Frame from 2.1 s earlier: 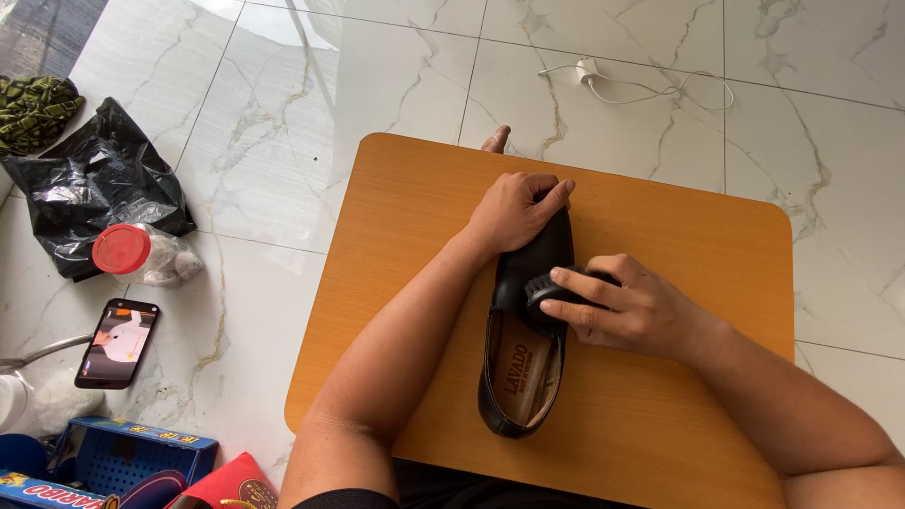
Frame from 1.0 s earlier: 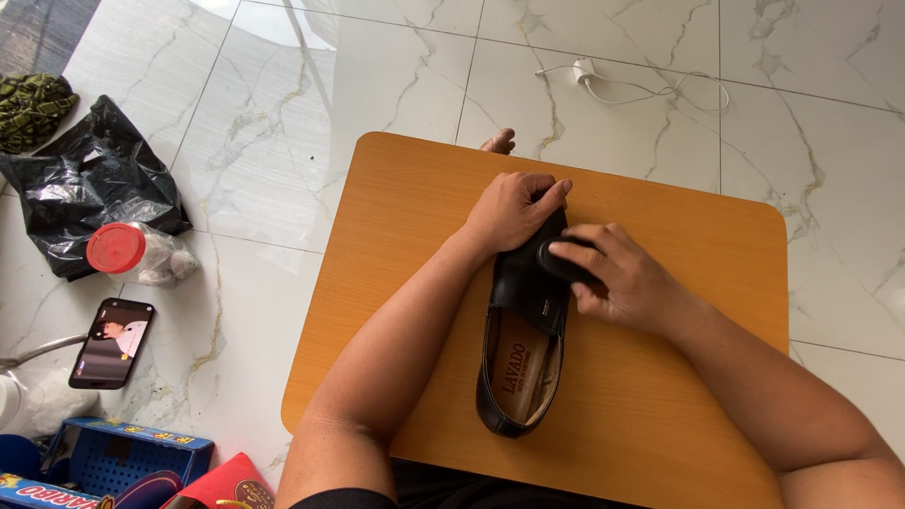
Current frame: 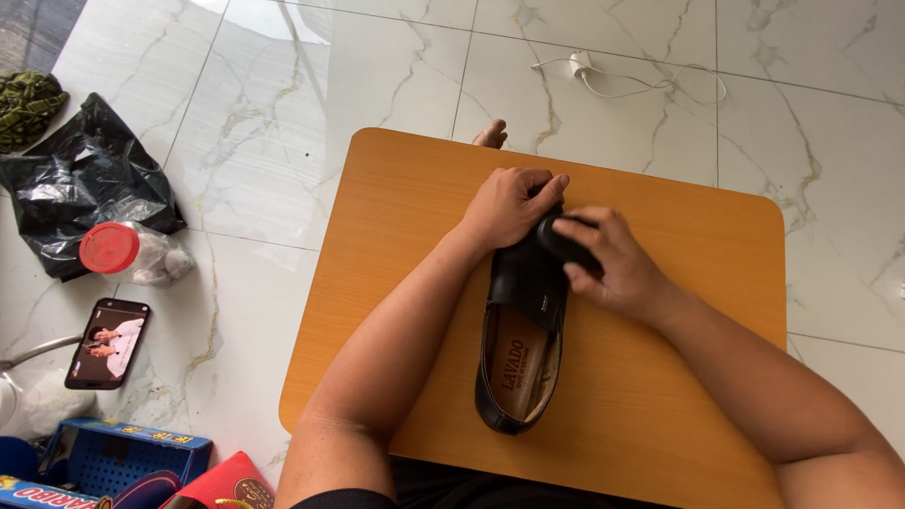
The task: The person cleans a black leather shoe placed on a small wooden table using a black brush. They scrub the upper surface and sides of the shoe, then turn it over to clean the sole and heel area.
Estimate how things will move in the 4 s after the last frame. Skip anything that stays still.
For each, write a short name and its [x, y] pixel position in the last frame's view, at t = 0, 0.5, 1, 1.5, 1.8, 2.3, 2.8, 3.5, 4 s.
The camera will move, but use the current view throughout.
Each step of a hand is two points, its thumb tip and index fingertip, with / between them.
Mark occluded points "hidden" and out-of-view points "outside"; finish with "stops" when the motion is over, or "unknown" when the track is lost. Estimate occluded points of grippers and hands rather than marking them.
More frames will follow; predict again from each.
black shoe brush: [570, 243] [574, 213] [584, 213] [562, 313] [567, 288] [576, 259] [605, 333] [602, 346] [589, 345]
left hand: [563, 177]/[544, 210] [547, 169]/[545, 198] [559, 169]/[548, 211] stops
right hand: [568, 269]/[555, 222] [576, 234]/[575, 188] [583, 231]/[587, 183] [565, 341]/[541, 297] [563, 314]/[544, 273] [554, 283]/[564, 236] [619, 362]/[582, 320] [622, 375]/[579, 331] [604, 377]/[564, 328]

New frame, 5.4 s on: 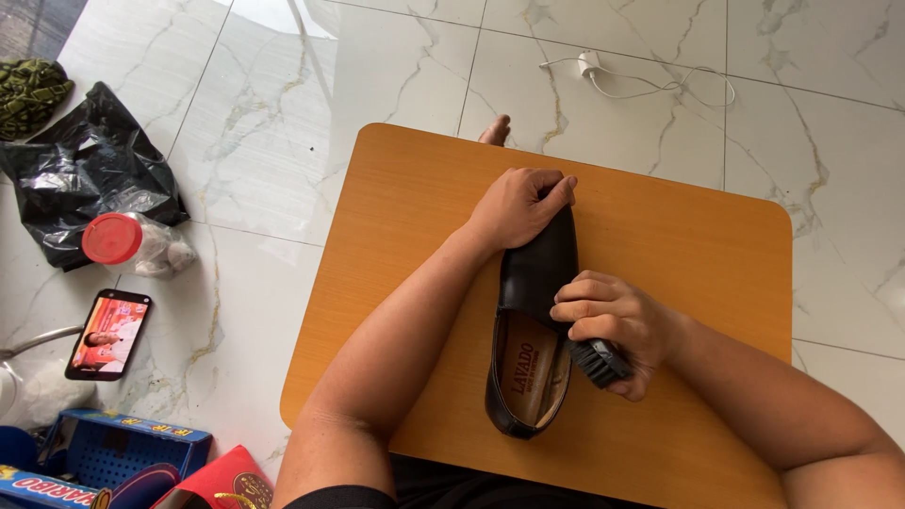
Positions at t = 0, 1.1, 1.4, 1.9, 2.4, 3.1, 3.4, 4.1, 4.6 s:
black shoe brush: [601, 361] [597, 330] [595, 321] [589, 256] [579, 288] stops
right hand: [615, 393]/[571, 335] [614, 364]/[568, 314] [610, 351]/[565, 306] [572, 262]/[557, 240] [554, 316]/[548, 290] [553, 307]/[544, 288] [556, 312]/[547, 290] [556, 309]/[547, 290] [550, 313]/[551, 290]

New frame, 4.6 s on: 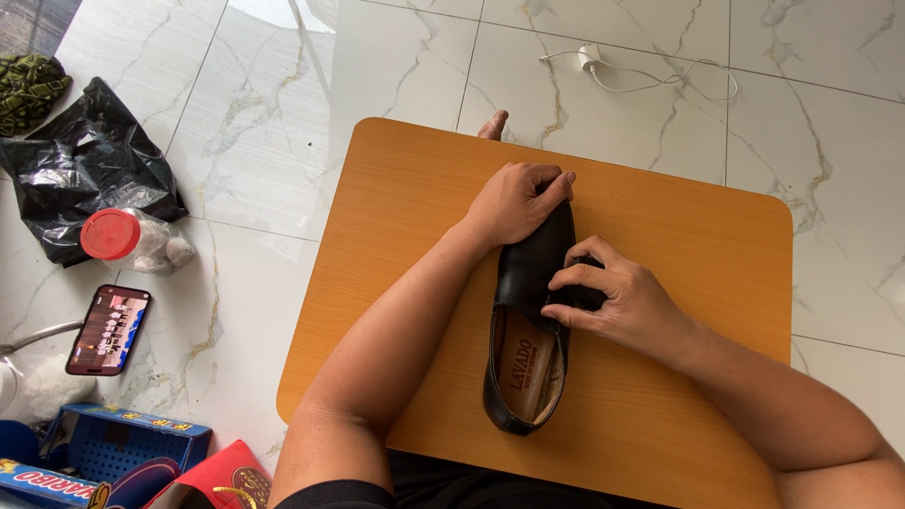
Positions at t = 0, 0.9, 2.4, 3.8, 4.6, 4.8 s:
black shoe brush: [580, 287] [576, 294] [581, 290] [593, 272] [578, 314] [582, 327]
right hand: [552, 310]/[553, 287] [566, 309]/[538, 307] [556, 314]/[556, 311] [564, 309]/[566, 251] [558, 335]/[554, 291] [565, 346]/[557, 306]

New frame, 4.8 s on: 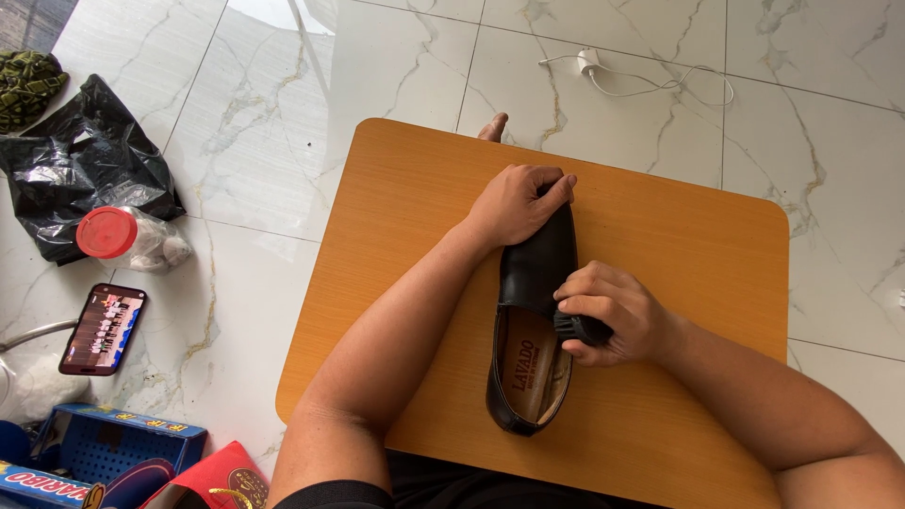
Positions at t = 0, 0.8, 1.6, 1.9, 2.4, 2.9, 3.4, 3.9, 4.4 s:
black shoe brush: [583, 327] [588, 316] [575, 286] [567, 318] [567, 324] [562, 324] [555, 316] [563, 275] [587, 214]
left hand: [572, 174]/[547, 211] [571, 174]/[548, 211] [569, 176]/[545, 212] [570, 174]/[547, 210] [570, 175]/[547, 212] [569, 175]/[544, 210] [572, 172]/[546, 209] [570, 180]/[549, 209] [558, 161]/[542, 206]
right hand: [565, 345]/[558, 305] [573, 344]/[563, 295] [582, 315]/[549, 260] [567, 345]/[534, 315] [562, 350]/[539, 327] [558, 349]/[538, 328] [546, 349]/[530, 322] [560, 304]/[541, 271] [581, 230]/[578, 190]

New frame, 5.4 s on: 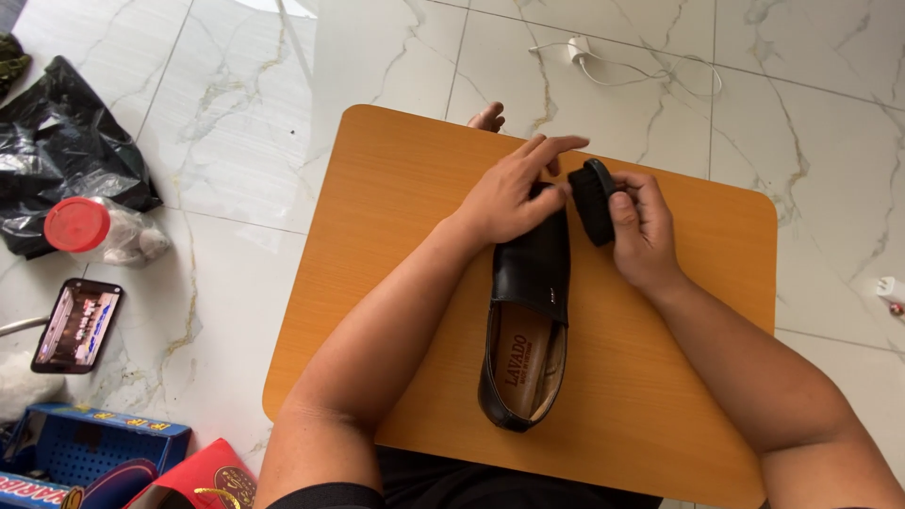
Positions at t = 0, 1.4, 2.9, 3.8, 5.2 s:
left hand: [568, 192]/[582, 142] [579, 211]/[581, 178] [577, 193]/[581, 180] [560, 190]/[579, 168] [580, 210]/[578, 174]
right hand: [617, 194]/[604, 176] [592, 212]/[602, 181] [607, 209]/[597, 178] [591, 220]/[600, 168] [589, 215]/[599, 174]

